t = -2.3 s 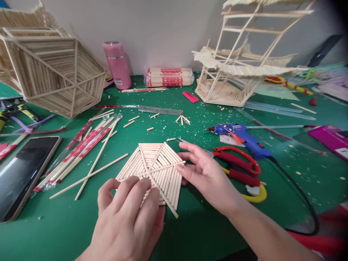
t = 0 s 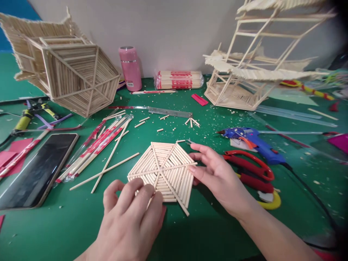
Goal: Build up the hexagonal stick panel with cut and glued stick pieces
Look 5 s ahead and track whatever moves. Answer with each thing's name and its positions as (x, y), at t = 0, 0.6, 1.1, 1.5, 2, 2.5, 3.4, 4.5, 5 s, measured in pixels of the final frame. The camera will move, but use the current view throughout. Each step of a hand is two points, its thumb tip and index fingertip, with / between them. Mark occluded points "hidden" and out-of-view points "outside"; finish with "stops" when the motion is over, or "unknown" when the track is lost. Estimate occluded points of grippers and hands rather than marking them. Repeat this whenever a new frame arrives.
hexagonal stick panel: (160, 170) (159, 169) (167, 153) (149, 144) (148, 146) (151, 148) (149, 149) (151, 153) (161, 167)
left hand: (159, 200)/(161, 197) (164, 203)/(164, 194) (135, 163)/(142, 155) (133, 149)/(139, 140) (130, 150)/(135, 141) (129, 150)/(136, 143) (130, 148)/(134, 141) (138, 152)/(140, 147) (150, 159)/(154, 163)
right hand: (188, 163)/(189, 147) (189, 163)/(190, 147) (202, 154)/(200, 137) (194, 176)/(189, 151) (162, 246)/(167, 188) (138, 240)/(126, 209) (200, 239)/(201, 193) (217, 241)/(218, 196) (271, 189)/(260, 170)

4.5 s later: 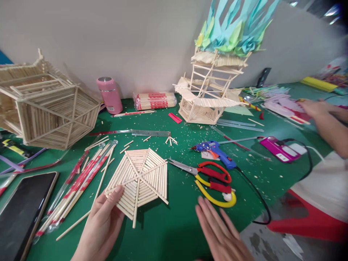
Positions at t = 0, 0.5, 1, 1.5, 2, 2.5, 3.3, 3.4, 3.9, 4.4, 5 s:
hexagonal stick panel: (139, 177) (149, 190) stops
long wooden stick: (75, 225) (75, 225) (115, 191) (102, 181) (99, 180) (89, 198) stops
left hand: (127, 185)/(128, 177) (139, 191)/(142, 191) (112, 206)/(109, 198) (98, 189)/(97, 187) (94, 184)/(92, 181) (138, 194)/(142, 191) (137, 195)/(141, 195) (135, 194)/(140, 195) (129, 192)/(131, 199) (120, 188)/(123, 190) (96, 188)/(89, 199)
right hand: (199, 245)/(195, 207) (225, 196)/(218, 182) (218, 168)/(215, 161) (213, 174)/(210, 170) (219, 172)/(217, 168) (173, 171)/(157, 162) (199, 139)/(194, 135) (215, 138)/(210, 134) (220, 157)/(219, 150) (220, 151)/(222, 142) (197, 179)/(195, 170)

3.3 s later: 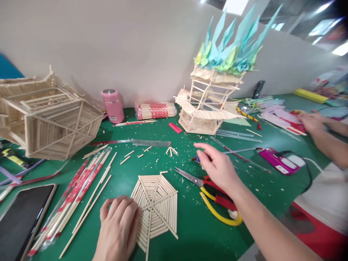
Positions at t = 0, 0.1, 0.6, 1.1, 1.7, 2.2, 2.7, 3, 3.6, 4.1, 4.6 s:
long wooden stick: (86, 215) (86, 215) (86, 215) (86, 215) (86, 215) (97, 206) (150, 244) (150, 250) (138, 253) (145, 249) (152, 241)
left hand: (137, 210)/(141, 210) (135, 210)/(140, 210) (129, 208)/(131, 215) (120, 203)/(123, 206) (95, 202)/(87, 215) (92, 210)/(90, 218) (137, 258)/(148, 251) outside/(146, 255) (133, 245)/(135, 244) (143, 240)/(143, 242) (153, 232)/(156, 233)
right hand: (200, 152)/(194, 147) (215, 151)/(210, 146) (221, 169)/(219, 162) (221, 164)/(222, 154) (198, 194)/(196, 185) (201, 194)/(199, 185) (182, 230)/(174, 217) (177, 235)/(169, 237) (173, 235)/(168, 239) (167, 240)/(158, 236) (158, 228)/(153, 231)

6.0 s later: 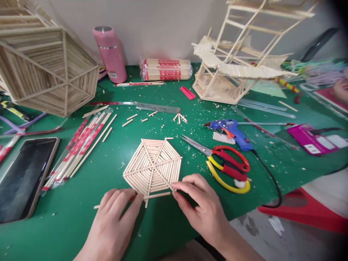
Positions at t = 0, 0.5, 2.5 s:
long wooden stick: (145, 198) (146, 196) (158, 168)
left hand: (133, 207)/(144, 198) (138, 205)/(146, 196) (152, 176)/(158, 175)
right hand: (179, 191)/(172, 186) (177, 190)/(171, 188) (230, 171)/(222, 151)

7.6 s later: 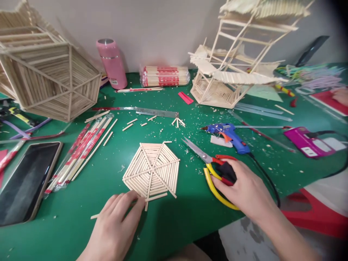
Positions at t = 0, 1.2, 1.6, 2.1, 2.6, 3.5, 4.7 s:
long wooden stick: (146, 200) (148, 197) (148, 197) (149, 197) (149, 196) (149, 196) (136, 186)
left hand: (136, 208)/(146, 200) (141, 203)/(148, 197) (141, 204)/(148, 200) (142, 204)/(149, 199) (142, 204)/(149, 199) (143, 204)/(150, 199) (134, 188)/(134, 187)
right hand: (212, 173)/(218, 163) (173, 191)/(171, 191) (173, 191)/(172, 192) (175, 195)/(171, 192) (175, 192)/(172, 192) (175, 192)/(172, 191) (228, 174)/(228, 163)

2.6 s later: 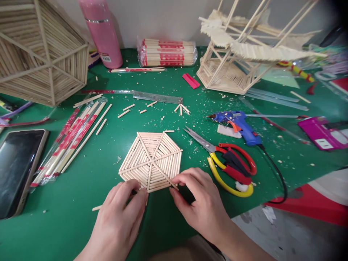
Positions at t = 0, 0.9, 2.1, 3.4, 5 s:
long wooden stick: (148, 191) (149, 191) (132, 183) (135, 147) (170, 184)
red and yellow scissors: (225, 159) (225, 159) (225, 159) (190, 172) hidden
left hand: (140, 198)/(148, 193) (142, 199)/(149, 194) (130, 186)/(129, 185) (134, 150)/(137, 153) (165, 188)/(169, 191)
right hand: (177, 186)/(174, 186) (177, 186)/(174, 185) (238, 167)/(240, 156) (189, 193)/(188, 162) unknown

